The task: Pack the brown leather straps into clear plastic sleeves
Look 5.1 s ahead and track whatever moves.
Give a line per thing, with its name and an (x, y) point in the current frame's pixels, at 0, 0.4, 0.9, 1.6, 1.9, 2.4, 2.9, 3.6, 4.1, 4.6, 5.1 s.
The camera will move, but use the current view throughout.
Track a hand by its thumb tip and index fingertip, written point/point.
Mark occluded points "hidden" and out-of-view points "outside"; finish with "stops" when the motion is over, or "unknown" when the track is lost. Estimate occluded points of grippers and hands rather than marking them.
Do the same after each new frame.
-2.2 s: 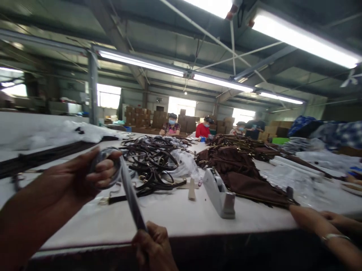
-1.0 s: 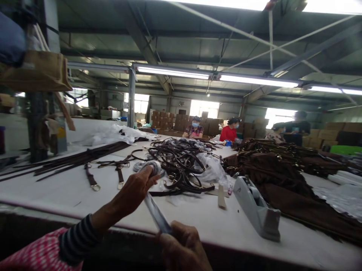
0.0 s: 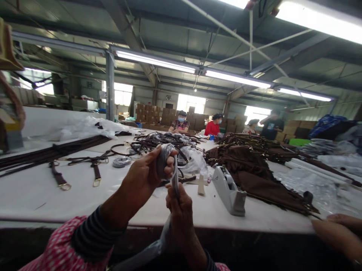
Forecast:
strap coiled in plastic sleeve: (167, 160) (184, 174) (174, 196) (172, 204) (173, 202) (164, 202) (169, 198) (174, 185) (173, 184) (173, 186) (170, 185)
beige paper strip: (201, 185) (201, 185) (201, 185) (201, 185) (201, 185) (201, 185) (201, 185) (201, 185) (200, 184) (201, 185) (183, 192)
right hand: (170, 185)/(168, 194) (184, 201)/(175, 212) (192, 211)/(191, 204) (180, 205)/(181, 202) (179, 205)/(174, 191) (168, 209)/(171, 204) (175, 202)/(172, 199) (262, 207)/(249, 197) (204, 194)/(201, 192) (202, 193)/(203, 197) (189, 207)/(184, 211)

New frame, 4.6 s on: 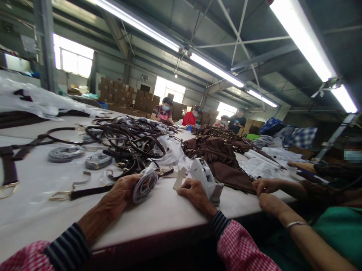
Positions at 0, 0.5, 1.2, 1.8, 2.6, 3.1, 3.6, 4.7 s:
strap coiled in plastic sleeve: (146, 184) (142, 185) (150, 184) (151, 200) (155, 192) (155, 197) (150, 192) (154, 188)
beige paper strip: (179, 180) (160, 196) (154, 194) hidden hidden hidden hidden hidden
left hand: (145, 176)/(150, 177) (142, 176)/(145, 177) (151, 184)/(147, 191) (153, 205)/(158, 198) (155, 204)/(156, 204) (156, 205)/(158, 203) (154, 198)/(150, 202) (151, 191)/(152, 190)
right hand: (179, 188)/(181, 192) (167, 213)/(160, 220) (157, 202)/(153, 208) (156, 200)/(154, 203) (155, 199)/(155, 199) (158, 194)/(156, 202) (157, 193)/(157, 196) (220, 177)/(223, 183)

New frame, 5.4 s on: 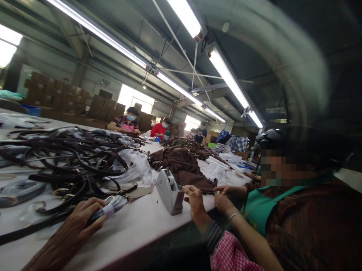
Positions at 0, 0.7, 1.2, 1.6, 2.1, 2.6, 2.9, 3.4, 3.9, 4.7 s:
strap coiled in plastic sleeve: (109, 209) (106, 202) (99, 205) (100, 204) (95, 210) (89, 218) (90, 222) (93, 223) hidden hidden
left hand: (106, 214)/(104, 213) (103, 208)/(104, 210) (99, 208)/(99, 212) (98, 210)/(98, 213) (95, 202)/(87, 218) (91, 203)/(95, 209) (94, 204)/(98, 211) (92, 201)/(92, 217) (68, 193)/(70, 210) (82, 191)/(87, 201)
right hand: (182, 188)/(184, 191) (153, 216)/(158, 222) (105, 204)/(110, 211) (101, 204)/(109, 213) (99, 201)/(103, 214) (96, 208)/(101, 217) (98, 206)/(95, 205) (108, 212)/(102, 219) (111, 132)/(114, 129) (87, 173)/(93, 176)

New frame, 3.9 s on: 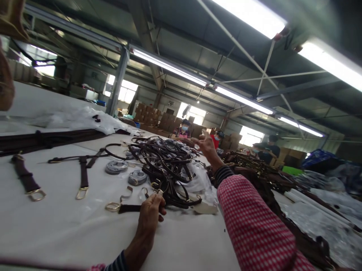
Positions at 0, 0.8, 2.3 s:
brown leather strap with gold clasps: hidden (173, 176) (170, 190)
left hand: (164, 191)/(163, 205) (172, 192)/(172, 201) (124, 146)/(125, 147)
right hand: (189, 144)/(190, 142) (172, 177)/(174, 180) (194, 227)/(196, 231)

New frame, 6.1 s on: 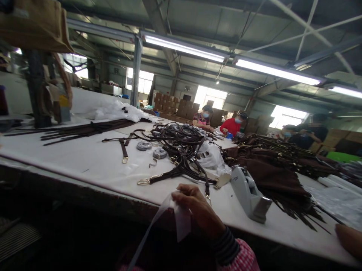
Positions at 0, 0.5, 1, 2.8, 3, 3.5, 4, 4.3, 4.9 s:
brown leather strap with gold clasps: (201, 173) (201, 173) (201, 173) (191, 195) (192, 197) (168, 174) (156, 172) (157, 170) (160, 171)
clear plastic sleeve: (164, 211) (151, 211) (148, 223) (150, 209) (148, 216) (148, 217) (145, 215) (147, 214) (150, 216)
right hand: (173, 193)/(178, 202) (161, 210)/(158, 202) (172, 205)/(172, 208) (186, 173)/(184, 183) (192, 170)/(188, 184) (177, 153)/(180, 161) (168, 148)/(173, 157) (169, 147)/(174, 156) (170, 153)/(172, 158)

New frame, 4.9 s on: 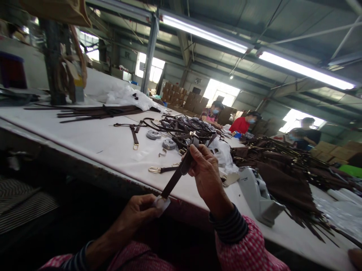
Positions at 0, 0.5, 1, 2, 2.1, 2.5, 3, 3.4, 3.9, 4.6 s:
brown leather strap with gold clasps: (186, 163) (197, 171) (213, 169) (199, 188) (202, 188) (202, 192) (200, 195) (192, 194) (201, 182) (236, 163)
clear plastic sleeve: (161, 205) (163, 212) (164, 212) (171, 199) (170, 199) (164, 216) (161, 218) (165, 211) (169, 206) (176, 211)
left hand: (164, 209)/(161, 212) (166, 211)/(166, 213) (181, 227)/(175, 213) (187, 215)/(188, 200) (184, 213)/(182, 204) (168, 245)/(180, 215) (166, 236)/(159, 232) (176, 226)/(169, 225) (185, 216)/(171, 219) (197, 213)/(187, 211)
right hand: (191, 145)/(191, 151) (202, 157)/(201, 158) (208, 163)/(212, 164) (185, 198)/(181, 185) (192, 191)/(187, 179) (193, 201)/(192, 196) (192, 208)/(188, 202) (178, 209)/(176, 205) (195, 169)/(189, 177) (216, 169)/(201, 174)

